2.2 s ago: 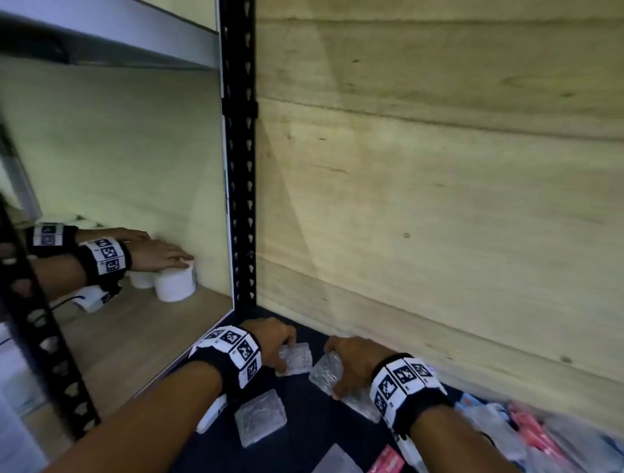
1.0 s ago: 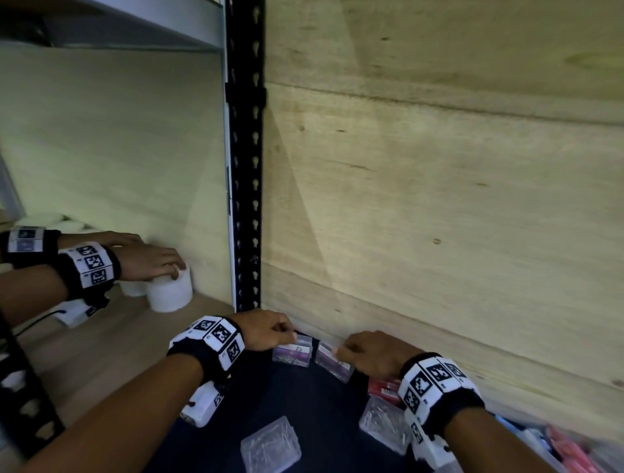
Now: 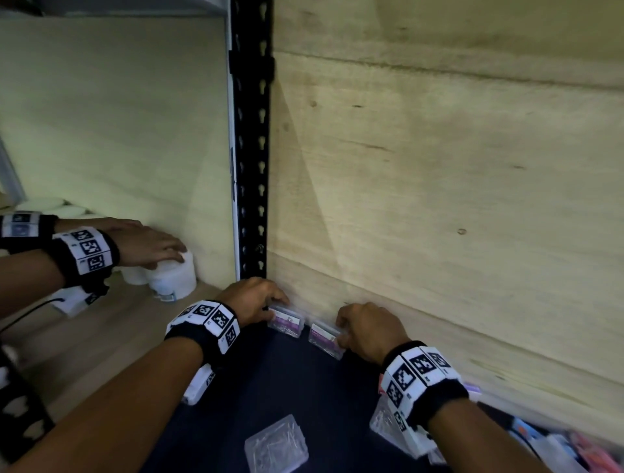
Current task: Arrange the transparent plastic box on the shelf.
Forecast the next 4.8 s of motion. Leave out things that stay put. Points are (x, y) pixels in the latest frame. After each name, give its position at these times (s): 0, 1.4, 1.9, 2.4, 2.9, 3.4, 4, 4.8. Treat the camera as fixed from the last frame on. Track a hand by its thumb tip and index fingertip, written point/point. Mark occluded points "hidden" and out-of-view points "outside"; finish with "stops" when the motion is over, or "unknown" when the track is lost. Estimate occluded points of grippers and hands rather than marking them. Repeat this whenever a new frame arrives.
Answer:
clear plastic box with purple label: (276, 446) (277, 450) (287, 452) (311, 423) (310, 415) (301, 406) (267, 360) (272, 336)
clear plastic box with purple label: (387, 425) (387, 425) (389, 422) (386, 421) (397, 417) (382, 412) (336, 383) (309, 353)
left hand: (275, 313)/(289, 300) (302, 442)/(295, 405) outside/(290, 432) (316, 423)/(317, 413) (304, 426)/(306, 399) (287, 406)/(301, 386) (258, 354)/(264, 342) (261, 328)/(266, 318)
right hand: (339, 339)/(340, 322) (373, 401)/(377, 379) (408, 460)/(391, 405) (397, 429)/(378, 408) (411, 412)/(406, 420) (391, 420)/(386, 393) (341, 386)/(340, 370) (316, 351)/(314, 335)

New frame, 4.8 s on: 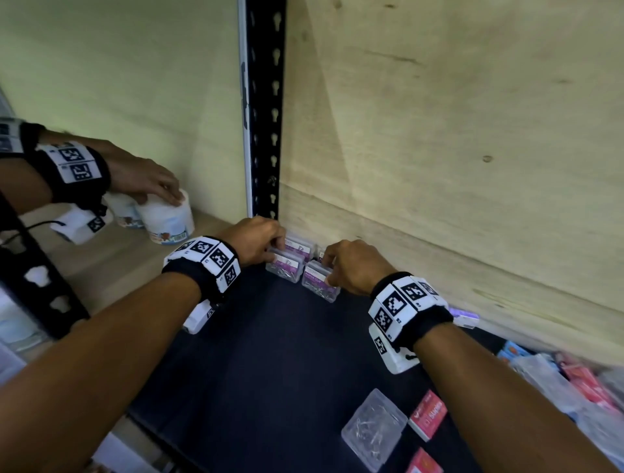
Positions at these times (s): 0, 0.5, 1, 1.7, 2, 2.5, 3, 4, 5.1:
clear plastic box with purple label: (374, 429) (374, 429) (374, 429) (374, 429) (375, 431) (360, 413) (333, 373) (309, 352) (275, 300)
clear plastic box with purple label: (469, 395) (469, 395) (469, 395) (469, 395) (467, 390) (454, 379) (418, 368) (381, 354) (332, 324)
left hand: (275, 258)/(279, 249) (271, 260)/(280, 251) (288, 284)/(292, 268) (409, 428)/(375, 384) (405, 469)/(372, 388) (368, 435)/(363, 391) (324, 362)/(329, 368) (300, 350)/(307, 330) (267, 295)/(280, 288)
right hand: (327, 279)/(325, 266) (329, 281)/(325, 270) (357, 297)/(354, 281) (495, 394)/(482, 357) (480, 430)/(473, 370) (459, 403)/(457, 366) (391, 347)/(407, 350) (371, 346)/(385, 348) (339, 328)/(340, 313)

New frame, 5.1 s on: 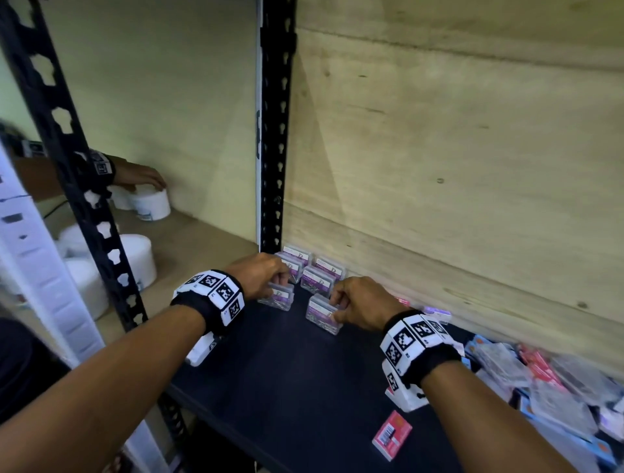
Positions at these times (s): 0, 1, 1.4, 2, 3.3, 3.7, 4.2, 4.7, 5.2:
clear plastic box with purple label: (278, 295) (276, 283) stops
clear plastic box with purple label: (325, 314) (307, 296) stops
clear plastic box with purple label: (486, 389) (486, 389) (486, 389) (486, 389) (473, 362) (465, 355) (354, 320) (268, 318) (262, 310)
clear plastic box with purple label: hidden hidden hidden (507, 362) (513, 346) (515, 343) (436, 314) (333, 332) (322, 327)
left hand: (271, 290)/(282, 285) (269, 280)/(281, 270) (323, 283)/(329, 273) (487, 398)/(466, 365) (464, 365)/(451, 345) (458, 357)/(447, 341) (343, 317)/(344, 309) (258, 317)/(262, 311) (259, 312)/(271, 293)
right hand: (330, 317)/(331, 305) (315, 295)/(313, 285) (375, 310)/(374, 299) (513, 365)/(507, 343) (520, 351)/(511, 338) (518, 342)/(518, 332) (432, 312)/(421, 299) (330, 334)/(325, 310) (321, 325)/(321, 305)

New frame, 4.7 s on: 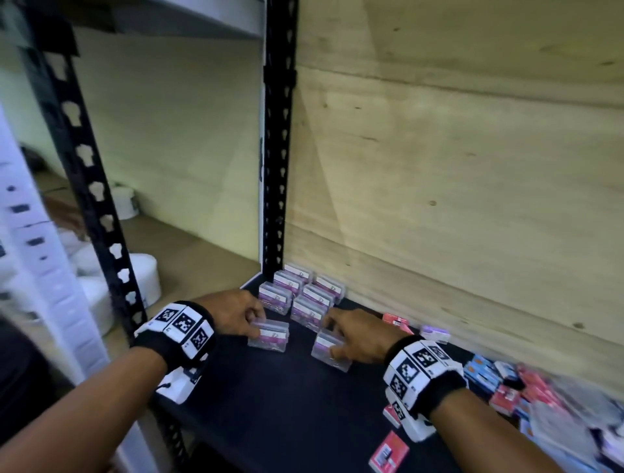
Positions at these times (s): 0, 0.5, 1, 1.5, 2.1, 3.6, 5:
clear plastic box with purple label: (268, 335) (263, 327) (263, 324) (264, 316) stops
clear plastic box with purple label: (331, 350) (322, 345) (315, 342) (300, 333) (297, 330) stops
clear plastic box with purple label: (566, 433) (566, 433) (566, 433) (566, 433) (566, 433) (566, 433) (567, 418)
left hand: (259, 335)/(262, 328) (260, 330)/(272, 310) (260, 322)/(269, 314) (261, 313)/(268, 306) (260, 314)/(269, 305) (547, 441)/(548, 412) (568, 402)/(584, 403)
right hand: (328, 352)/(324, 328) (320, 343)/(320, 323) (319, 344)/(321, 333) (305, 335)/(306, 325) (307, 328)/(307, 319) outside/(612, 453) outside

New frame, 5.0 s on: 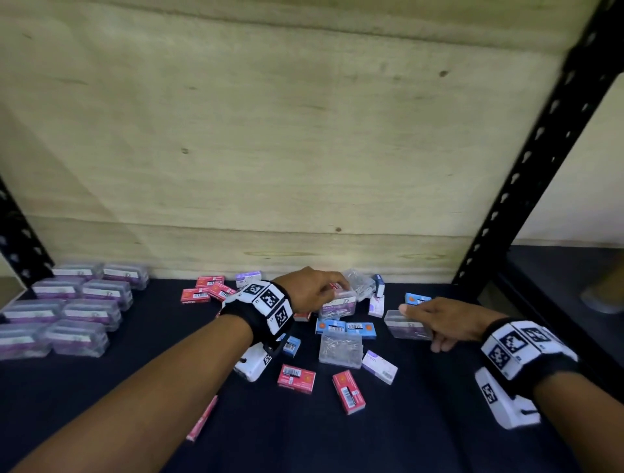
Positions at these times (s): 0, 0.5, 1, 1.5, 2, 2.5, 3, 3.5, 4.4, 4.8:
clear plastic box with purple label: (338, 303) (325, 298) (172, 312) outside outside outside outside outside stops
clear plastic box with purple label: (408, 325) (403, 317) (250, 312) (90, 377) (73, 378) (68, 376) (58, 367) (53, 369) (57, 365) (57, 365)
left hand: (337, 291)/(348, 286) (320, 296)/(330, 278) (165, 311)/(181, 293) outside outside outside outside outside (322, 343)/(322, 325) (333, 363)/(341, 336)
right hand: (399, 306)/(404, 327) (399, 305)/(406, 318) (247, 316)/(259, 313) (74, 383)/(100, 361) (61, 385)/(79, 357) (67, 375)/(68, 361) (58, 365)/(59, 351) (52, 376)/(55, 352) (357, 302)/(356, 285) (364, 309)/(353, 278)

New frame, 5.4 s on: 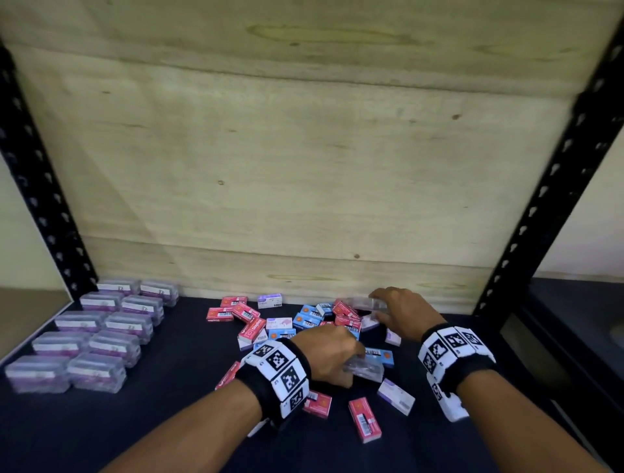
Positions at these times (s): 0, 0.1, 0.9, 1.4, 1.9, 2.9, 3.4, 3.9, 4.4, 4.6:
clear plastic box with purple label: (364, 368) (364, 362) (196, 348) (48, 419) (25, 424) outside outside outside outside hidden
clear plastic box with purple label: (368, 304) (373, 300) (268, 318) (144, 396) (125, 406) (75, 415) (64, 413) (62, 413) (68, 414) (68, 414)
left hand: (348, 372)/(349, 360) (349, 364)/(345, 360) (191, 338)/(201, 326) (42, 409)/(59, 398) (25, 420)/(52, 388) outside/(7, 402) outside/(15, 394) outside/(20, 388) (56, 376)/(73, 353) (131, 358)/(143, 340)
right hand: (373, 311)/(371, 294) (379, 302)/(378, 291) (277, 314)/(283, 308) (152, 393)/(163, 382) (137, 414)/(141, 382) (87, 411)/(85, 400) (75, 410)/(84, 397) (68, 411)/(72, 393) (120, 398)/(121, 377) (193, 371)/(194, 353)

